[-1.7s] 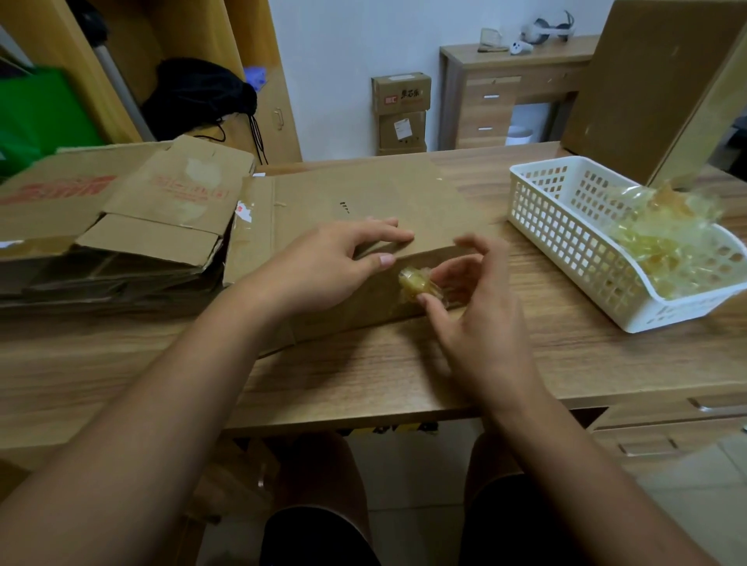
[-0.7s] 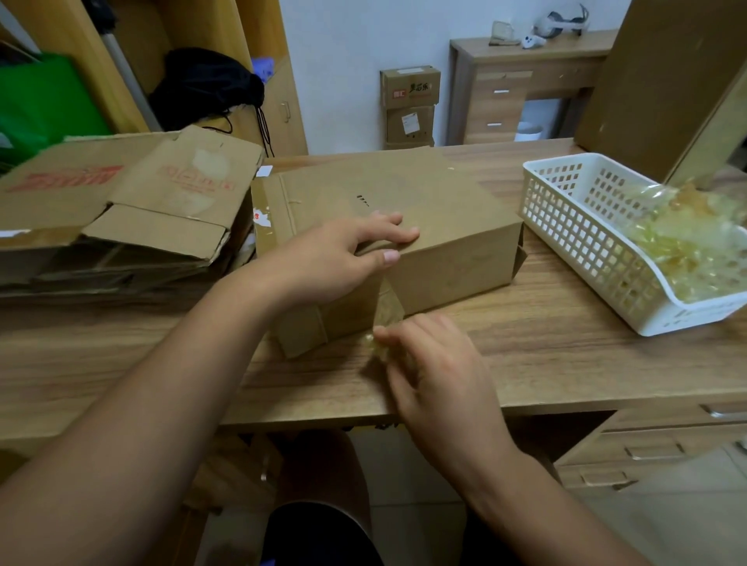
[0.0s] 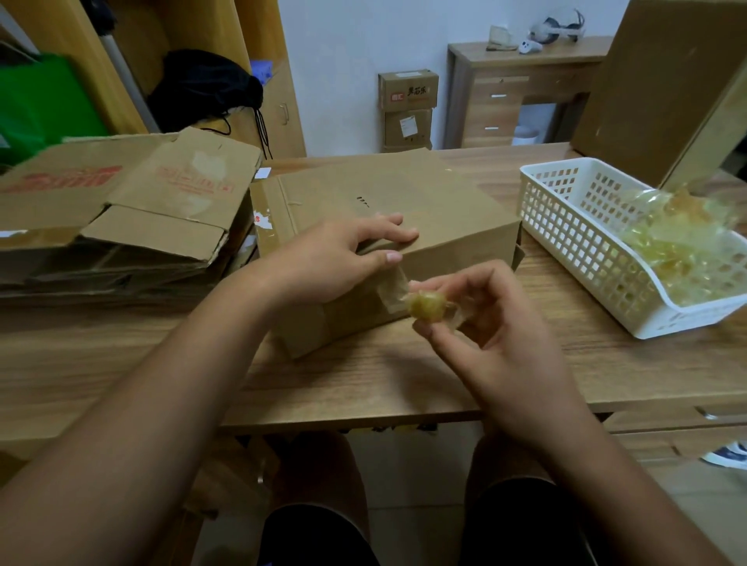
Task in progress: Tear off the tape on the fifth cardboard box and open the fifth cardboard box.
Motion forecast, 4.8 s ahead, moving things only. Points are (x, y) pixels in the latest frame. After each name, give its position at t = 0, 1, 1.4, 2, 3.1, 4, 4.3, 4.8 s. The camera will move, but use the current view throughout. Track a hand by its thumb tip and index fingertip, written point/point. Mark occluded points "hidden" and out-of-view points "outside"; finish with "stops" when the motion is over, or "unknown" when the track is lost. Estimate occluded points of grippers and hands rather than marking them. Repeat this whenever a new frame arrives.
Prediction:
brown cardboard box with small black mark: (383, 231) (382, 231) (387, 230) (394, 230) (399, 239) (396, 226) (397, 220) (393, 218)
crumpled wad of yellowish tape: (427, 306) (495, 274) (672, 176) (677, 226) (656, 226) stops
left hand: (397, 256)/(421, 230) (398, 257)/(423, 229) (401, 258)/(426, 235) (406, 259)/(433, 229) (351, 286)/(401, 261) (328, 271)/(347, 239) (395, 304)/(391, 244) (393, 304)/(404, 256)
right hand: (414, 321)/(440, 296) (511, 281)/(514, 264) (698, 176)/(717, 165) (696, 216)/(697, 223) (726, 187)/(736, 151) (487, 301)/(477, 260) (493, 293)/(472, 254) (515, 290)/(486, 259)

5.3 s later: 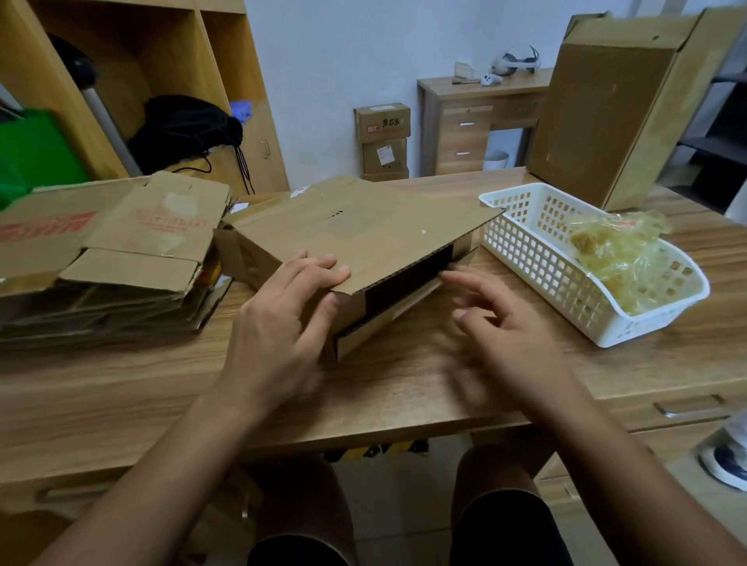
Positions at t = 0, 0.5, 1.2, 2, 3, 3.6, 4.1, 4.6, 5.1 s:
brown cardboard box with small black mark: (356, 247) (365, 257) (361, 261) (365, 270) (374, 314) (382, 313) (289, 272) (183, 227) (64, 175)
left hand: (335, 292)/(344, 271) (309, 262)/(319, 252) (294, 269)/(307, 258) (308, 311)/(327, 297) (336, 352)/(355, 346) (329, 349)/(302, 290) unknown
right hand: (458, 313)/(439, 272) (454, 336)/(430, 322) (379, 319)/(373, 280) (403, 347)/(387, 314) (437, 292)/(439, 262) (438, 308)/(449, 284) unknown

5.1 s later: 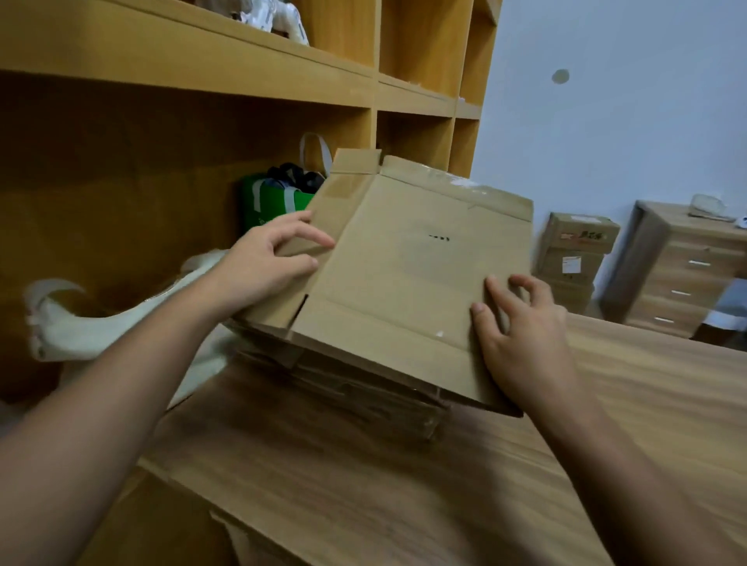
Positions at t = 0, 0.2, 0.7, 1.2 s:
brown cardboard box with small black mark: (403, 274) (367, 279) (364, 333) (367, 337)
left hand: (319, 260)/(337, 245) (307, 253)/(310, 245) (312, 317)/(324, 304) (324, 327)/(325, 310)
right hand: (477, 304)/(486, 277) (430, 295)/(435, 286) (401, 339)/(418, 339) (401, 346)/(414, 333)

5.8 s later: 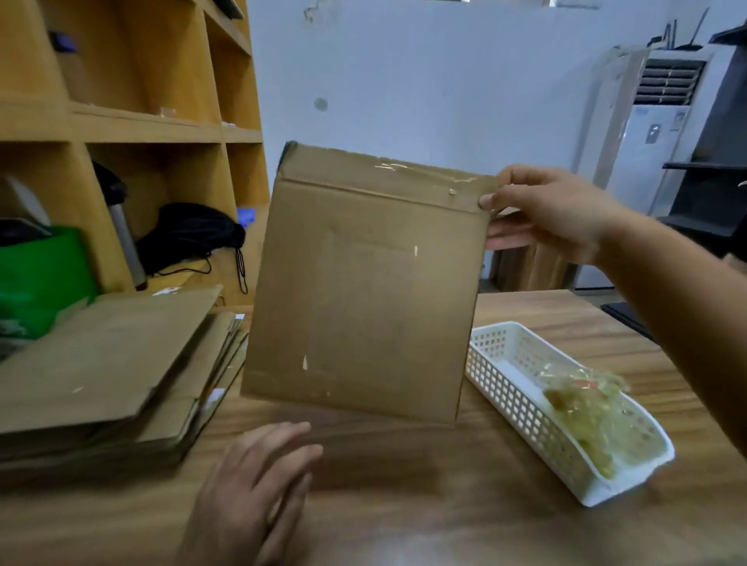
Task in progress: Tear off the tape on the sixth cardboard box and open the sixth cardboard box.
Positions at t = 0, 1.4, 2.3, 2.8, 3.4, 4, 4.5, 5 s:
plain brown cardboard box: (368, 286) (365, 419) (379, 418) (377, 418) (375, 425) (369, 426) stops
left hand: (306, 471)/(321, 450) (364, 417)/(354, 403) (346, 413)/(364, 395) (345, 410)/(359, 397) (334, 414)/(356, 402) (328, 412)/(352, 403) stops
right hand: (478, 206)/(498, 198) (462, 453)/(453, 433) (459, 427)/(460, 409) (462, 430)/(460, 414) (470, 391)/(469, 372) (469, 406)/(462, 392) (460, 401)/(460, 392) (453, 399)/(455, 389)

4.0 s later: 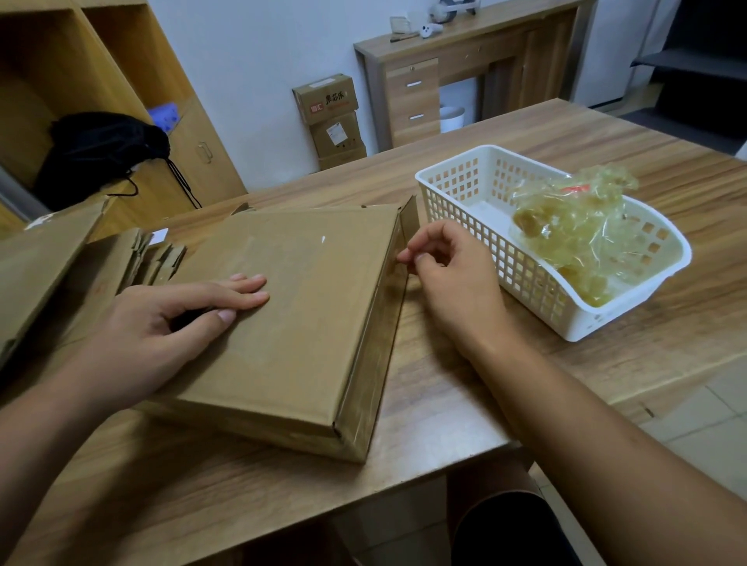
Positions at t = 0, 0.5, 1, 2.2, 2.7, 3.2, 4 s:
strip of clear yellowish tape: (383, 327) (383, 327) (383, 327) (392, 272) (394, 279) (396, 296) (392, 352)
left hand: (228, 315)/(265, 296) (230, 315)/(263, 296) (231, 313)/(264, 295) (234, 310)/(265, 293) (244, 308)/(269, 288) (234, 307)/(267, 284) (235, 301)/(268, 282)
right hand: (428, 263)/(413, 248) (415, 260)/(409, 249) (405, 259)/(403, 246) (401, 266)/(398, 251) (408, 280)/(406, 271) (403, 293)/(405, 268) (401, 355)/(401, 335)

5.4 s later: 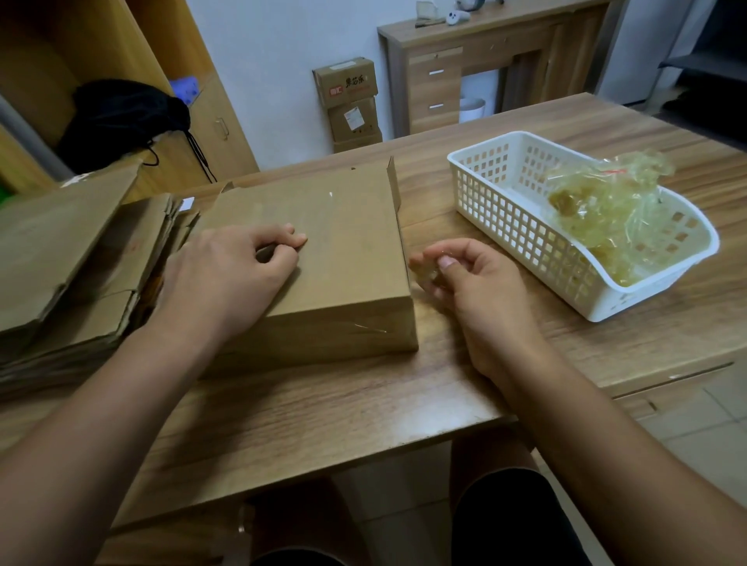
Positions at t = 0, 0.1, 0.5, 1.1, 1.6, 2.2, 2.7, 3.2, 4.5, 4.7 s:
plain brown cardboard box: (315, 257) (317, 259) (315, 259) (314, 256) (315, 256) (316, 255) (320, 260) (323, 262) (325, 259) (330, 260)
strip of clear yellowish tape: (425, 273) (428, 278) (440, 330) (432, 273) (423, 271) (425, 290) (426, 338) (434, 321) (434, 331) (433, 345)
right hand: (442, 261)/(426, 256) (446, 267)/(430, 262) (459, 322)/(456, 322) (436, 279)/(438, 239) (420, 270)/(423, 256) (426, 286)/(422, 290) (430, 347)/(425, 342) (439, 329)/(435, 335) (443, 340)/(439, 329) (439, 354)/(435, 342)

